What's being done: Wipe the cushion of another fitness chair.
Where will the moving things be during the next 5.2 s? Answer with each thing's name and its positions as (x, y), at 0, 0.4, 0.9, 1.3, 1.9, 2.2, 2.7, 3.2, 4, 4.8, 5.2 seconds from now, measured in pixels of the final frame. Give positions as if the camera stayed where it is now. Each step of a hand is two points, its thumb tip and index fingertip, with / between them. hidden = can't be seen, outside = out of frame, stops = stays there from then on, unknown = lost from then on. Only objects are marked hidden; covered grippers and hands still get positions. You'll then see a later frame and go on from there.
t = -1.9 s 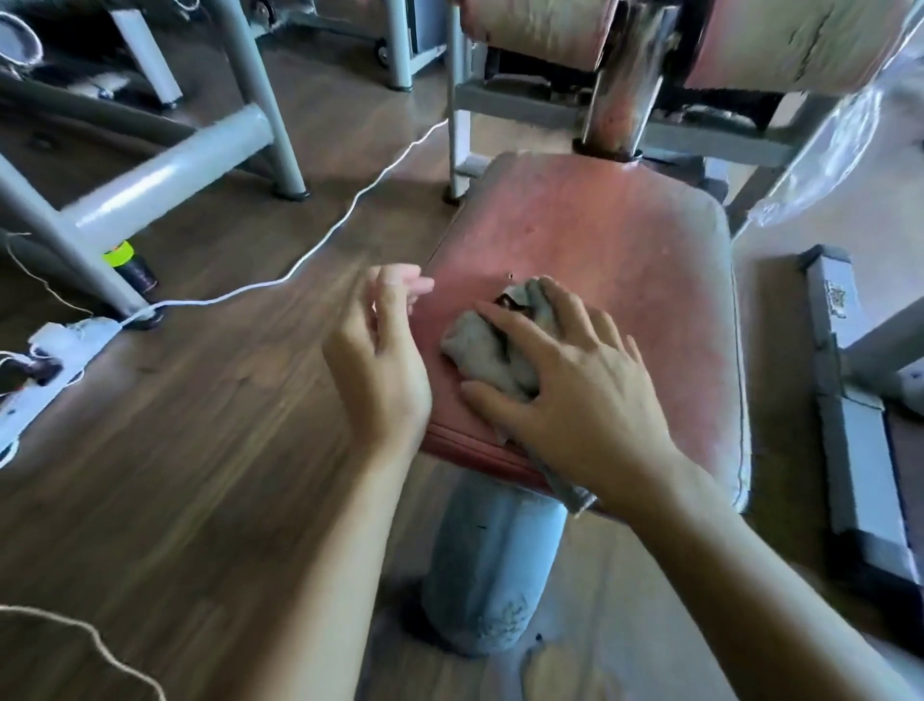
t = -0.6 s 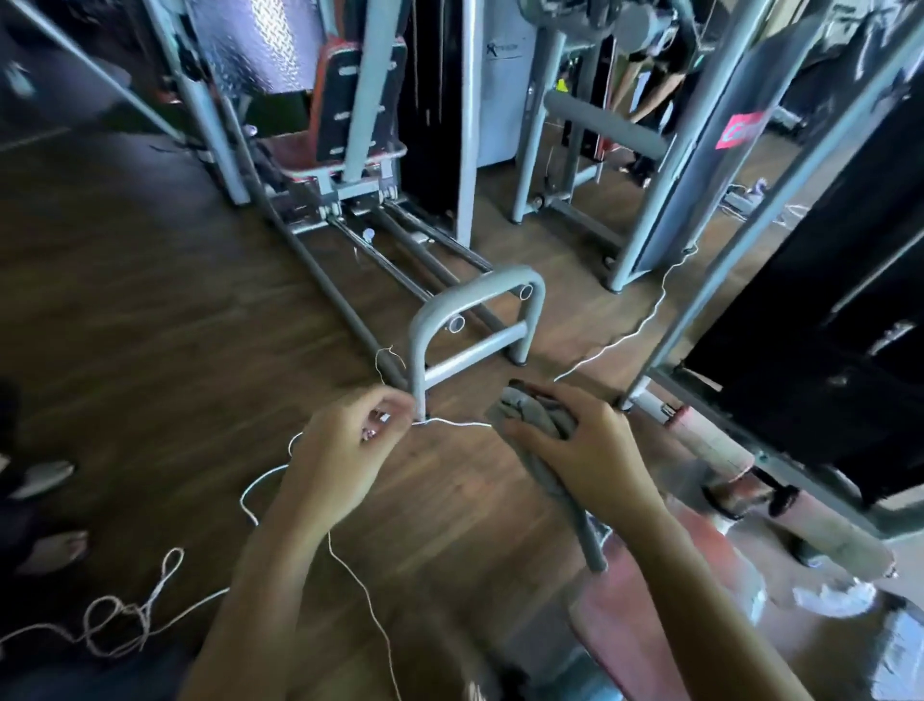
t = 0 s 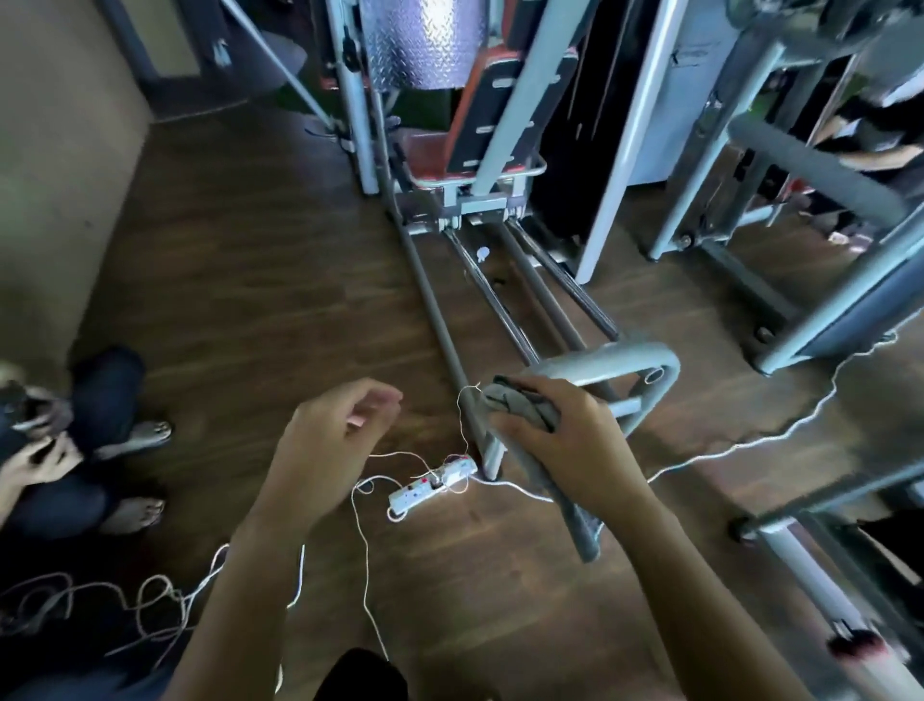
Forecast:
grey cleaning cloth: (537, 441) (373, 269) (305, 162) (324, 93) (354, 48) (381, 50) (417, 98) (429, 146) (431, 146) (433, 141) (420, 142)
left hand: (393, 409)/(404, 404) (280, 255)/(289, 254) (232, 167)/(238, 168) (271, 83)/(275, 87) (319, 37)/(323, 43) (355, 31)/(357, 37) (410, 78)/(414, 82) (427, 131)/(434, 133) (425, 128)/(433, 134) stops
right hand: (492, 415)/(498, 382) (339, 251)/(352, 234) (282, 156)/(290, 144) (308, 83)/(315, 77) (344, 36)/(355, 39) (377, 39)/(389, 42) (418, 90)/(427, 95) (431, 139)/(442, 142) (428, 144)/(434, 142) (434, 132)/(443, 132) (415, 139)/(422, 139)

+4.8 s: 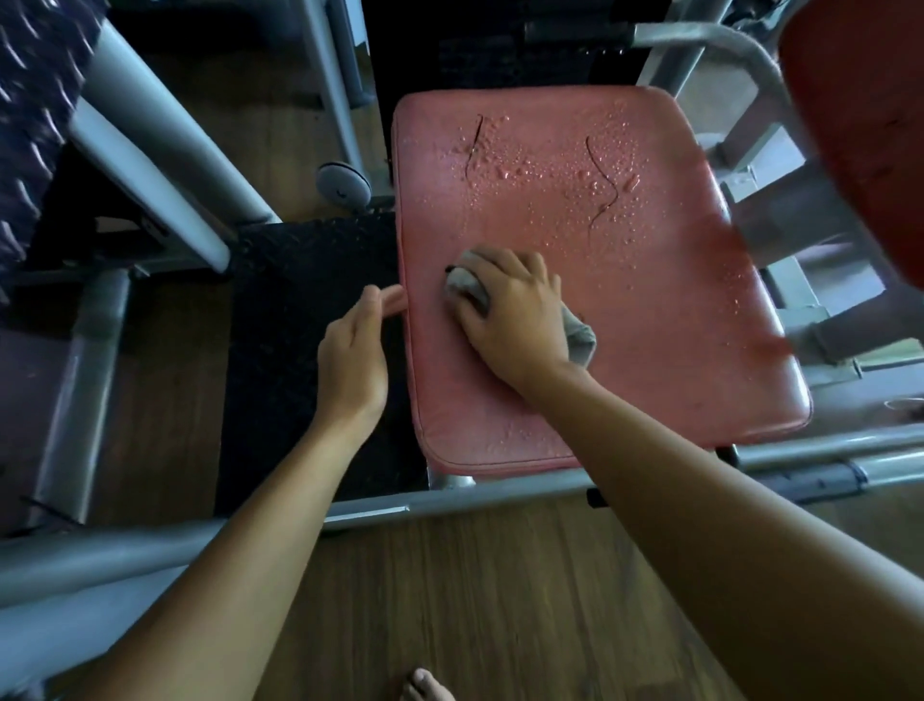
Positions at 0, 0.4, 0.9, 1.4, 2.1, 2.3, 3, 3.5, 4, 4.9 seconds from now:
grey cleaning cloth: (513, 311) (541, 371) (584, 399) (784, 321) (715, 277) (667, 311) (639, 264) (665, 281) (753, 322) (782, 315)
left hand: (365, 288)/(404, 288) (425, 296)/(427, 292) (455, 317)/(438, 304) (458, 325)/(442, 306) (519, 305)/(507, 278) (517, 304)/(506, 274) (507, 304)/(502, 273) (513, 299)/(503, 273) (549, 311)/(538, 284) (588, 291)/(565, 265)
right hand: (452, 292)/(458, 258) (511, 392)/(484, 357) (544, 436)/(517, 421) (752, 305)/(757, 272) (654, 266)/(642, 234) (621, 331)/(589, 301) (593, 259)/(577, 243) (613, 278)/(608, 245) (730, 308)/(742, 271) (770, 297)/(783, 260)

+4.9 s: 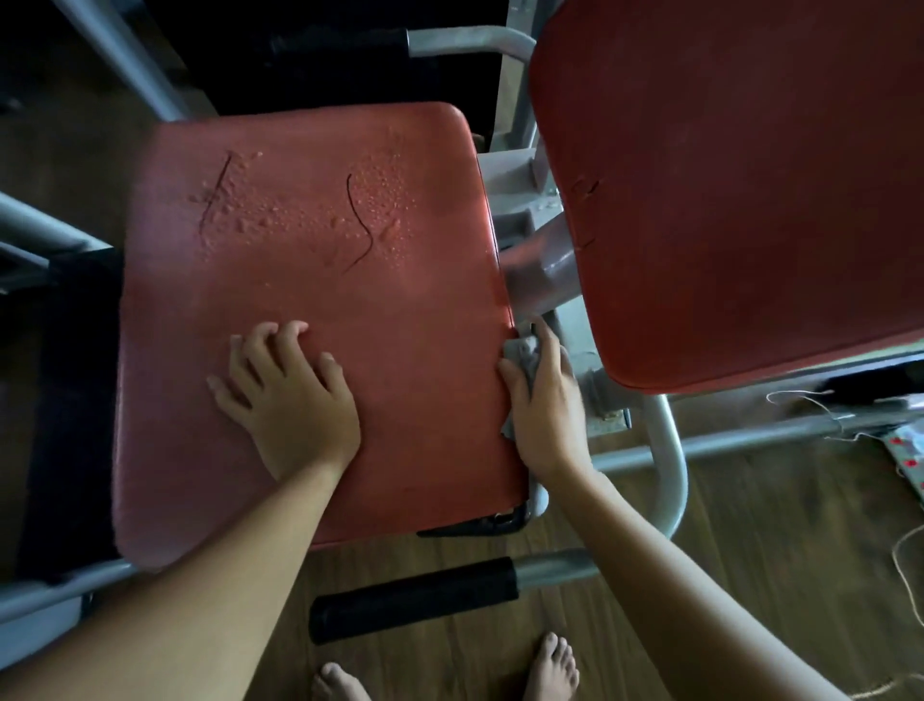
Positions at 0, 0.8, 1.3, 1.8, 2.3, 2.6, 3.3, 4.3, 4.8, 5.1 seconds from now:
grey cleaning cloth: (523, 379) (524, 386) (516, 354) (510, 302) (498, 238) (506, 282) (480, 162) (485, 192) (428, 229) (356, 293)
left hand: (319, 361)/(297, 333) (321, 362)/(295, 333) (321, 362)/(296, 334) (320, 361)/(296, 333) (321, 361)/(298, 334) (320, 360)/(297, 333) (350, 298)/(317, 269) (350, 299)/(314, 269) (334, 292)/(309, 261) (178, 289)/(178, 269)
right hand: (507, 362)/(532, 317) (509, 353)/(519, 321) (501, 330)/(522, 301) (493, 277)/(511, 255) (484, 221)/(505, 206) (489, 273)/(511, 249) (463, 102)/(478, 118) (466, 133)/(476, 135) (403, 243)/(408, 199) (314, 319)/(309, 284)

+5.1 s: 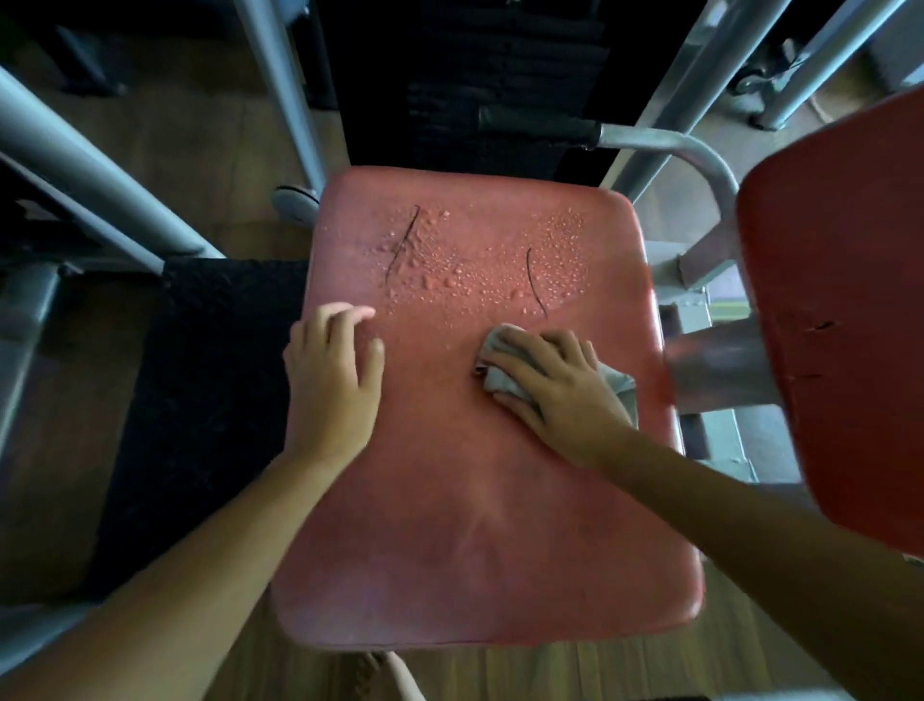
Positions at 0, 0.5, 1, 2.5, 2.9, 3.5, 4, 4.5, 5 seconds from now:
grey cleaning cloth: (541, 373) (546, 334) (551, 335) (444, 275) (428, 309) (455, 305) (540, 279) (596, 235) (608, 200)
left hand: (374, 342)/(369, 319) (363, 345)/(365, 320) (366, 344)/(364, 319) (330, 348)/(335, 311) (330, 348)/(334, 310) (325, 341)/(325, 301) (345, 312)/(341, 303) (428, 224)/(404, 198) (426, 227)/(402, 200)
right hand: (496, 392)/(488, 353) (500, 327)/(500, 298) (501, 318)/(505, 294) (381, 274)/(380, 255) (367, 312)/(364, 287) (396, 307)/(391, 285) (499, 282)/(488, 249) (578, 164)/(563, 164) (583, 208)/(576, 193)

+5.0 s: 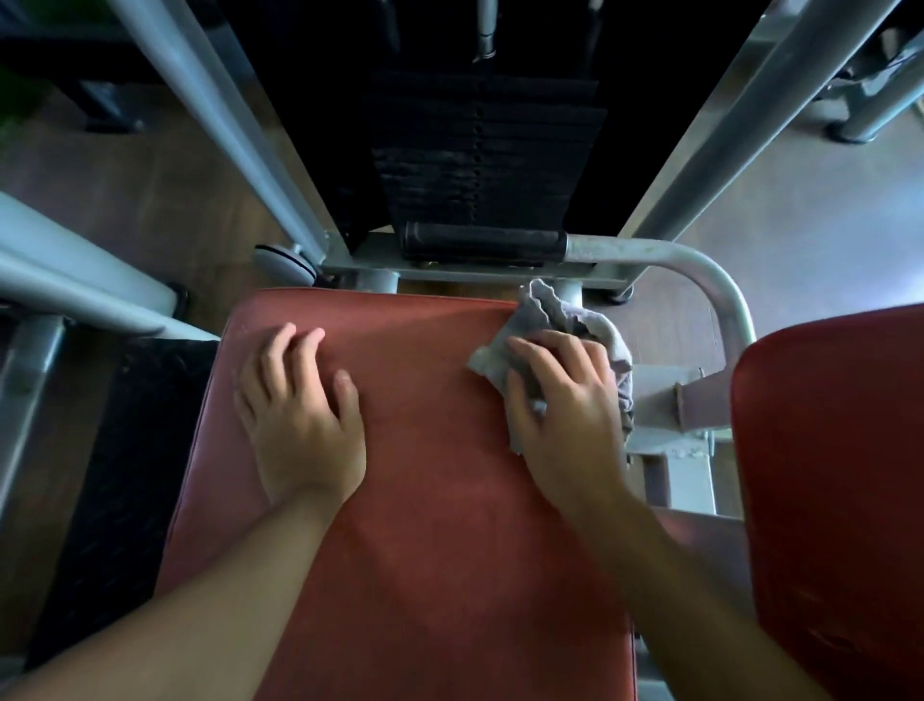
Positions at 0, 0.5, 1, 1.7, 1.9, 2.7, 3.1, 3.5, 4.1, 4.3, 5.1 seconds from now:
grey cleaning cloth: (556, 358) (545, 380) (543, 361) (533, 346) (518, 342) (473, 338) (464, 338) (347, 327) (328, 333) (342, 332) (253, 519)
left hand: (334, 376)/(310, 339) (332, 376)/(307, 339) (333, 377)/(309, 337) (333, 376)/(308, 337) (334, 376)/(311, 337) (336, 379)/(314, 339) (277, 374)/(280, 343) (221, 409)/(214, 379) (213, 406)/(217, 376) (208, 404)/(217, 375) (179, 468)/(199, 435)
right hand: (521, 370)/(518, 343) (510, 329)/(524, 290) (477, 321)/(501, 277) (479, 320)/(465, 282) (455, 319)/(444, 278) (410, 320)/(393, 276) (387, 318)/(380, 278) (250, 288)/(254, 280) (259, 317)/(248, 282) (258, 302)/(255, 267) (227, 525)/(248, 456)

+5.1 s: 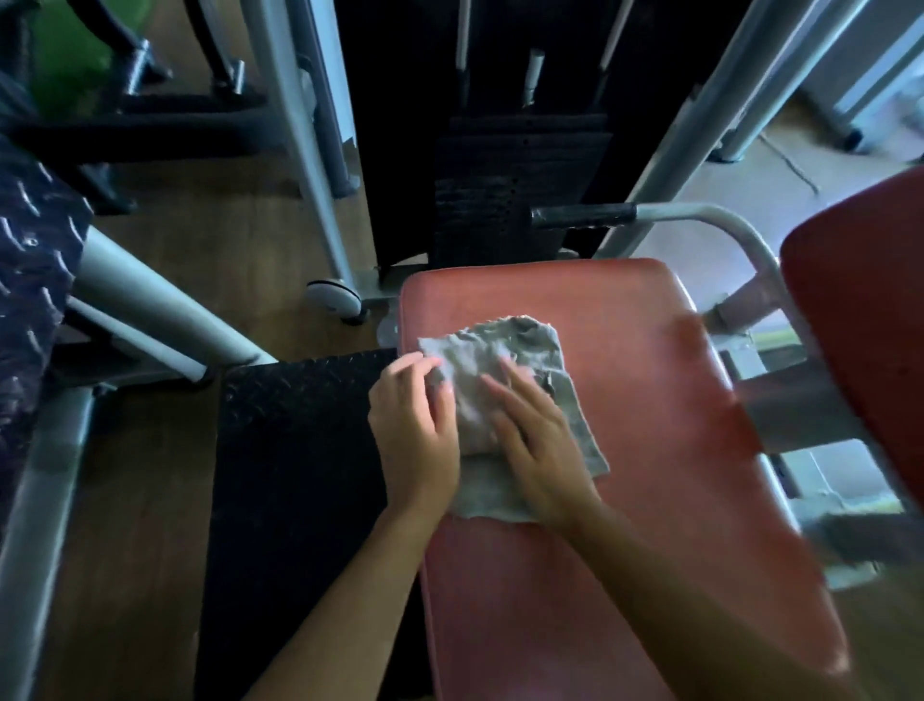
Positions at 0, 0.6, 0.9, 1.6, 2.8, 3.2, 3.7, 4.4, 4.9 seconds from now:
grey cleaning cloth: (505, 412) (483, 436) (474, 432) (296, 403) (385, 356) (388, 349) (385, 389) (398, 434) (394, 450)
left hand: (439, 386)/(438, 366) (531, 423)/(496, 369) (512, 414)/(484, 374) (288, 342)/(281, 325) (390, 349)/(392, 328) (392, 338)/(388, 312) (392, 361)/(392, 338) (398, 399)/(391, 380) (401, 423)/(397, 394)
right hand: (498, 412)/(481, 373) (608, 413)/(599, 379) (602, 417)/(593, 380) (427, 324)/(428, 291) (427, 321)/(428, 290) (427, 324)/(428, 292) (429, 324)/(427, 293) (467, 445)/(463, 397) (468, 446)/(465, 398)

